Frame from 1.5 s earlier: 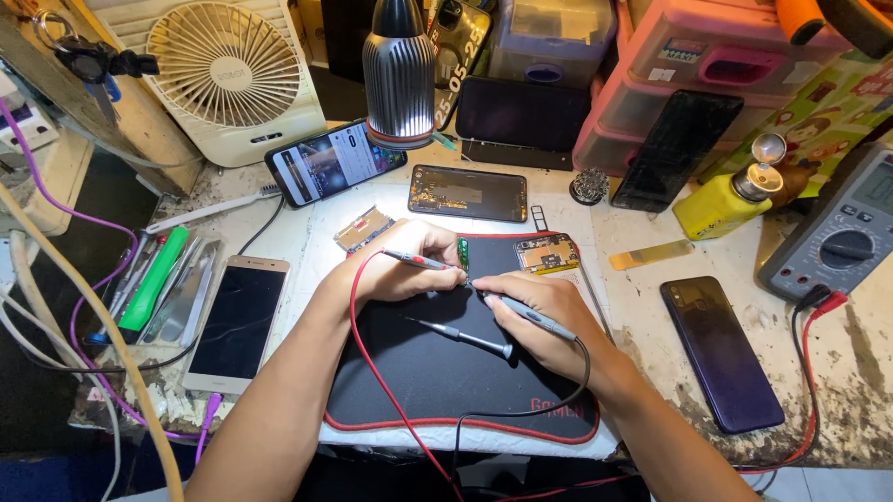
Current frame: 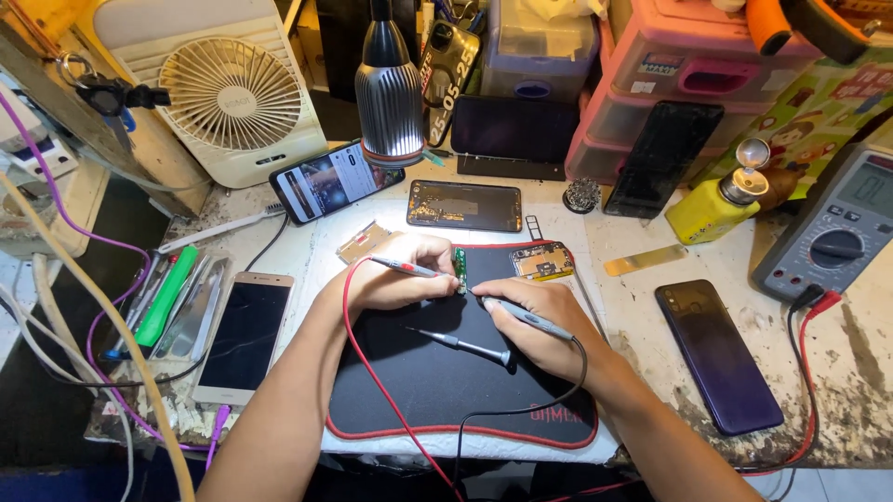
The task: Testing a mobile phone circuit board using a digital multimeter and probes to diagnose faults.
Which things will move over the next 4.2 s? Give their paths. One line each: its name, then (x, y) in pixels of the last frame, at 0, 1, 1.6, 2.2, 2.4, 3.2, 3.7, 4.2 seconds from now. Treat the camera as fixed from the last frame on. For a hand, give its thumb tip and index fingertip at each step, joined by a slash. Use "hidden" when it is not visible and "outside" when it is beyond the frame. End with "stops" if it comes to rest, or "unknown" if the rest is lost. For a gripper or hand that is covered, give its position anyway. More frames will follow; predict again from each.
multimeter probe with red lead: (405, 266) (399, 263) (399, 263) (400, 262) (400, 262) (402, 266) (390, 255) (408, 257)
left hand: (460, 285)/(449, 284) (449, 290)/(446, 292) (449, 290)/(446, 290) (449, 290)/(447, 291) (450, 291)/(447, 292) (457, 288)/(449, 292) (451, 277)/(444, 280) (449, 246)/(448, 251)

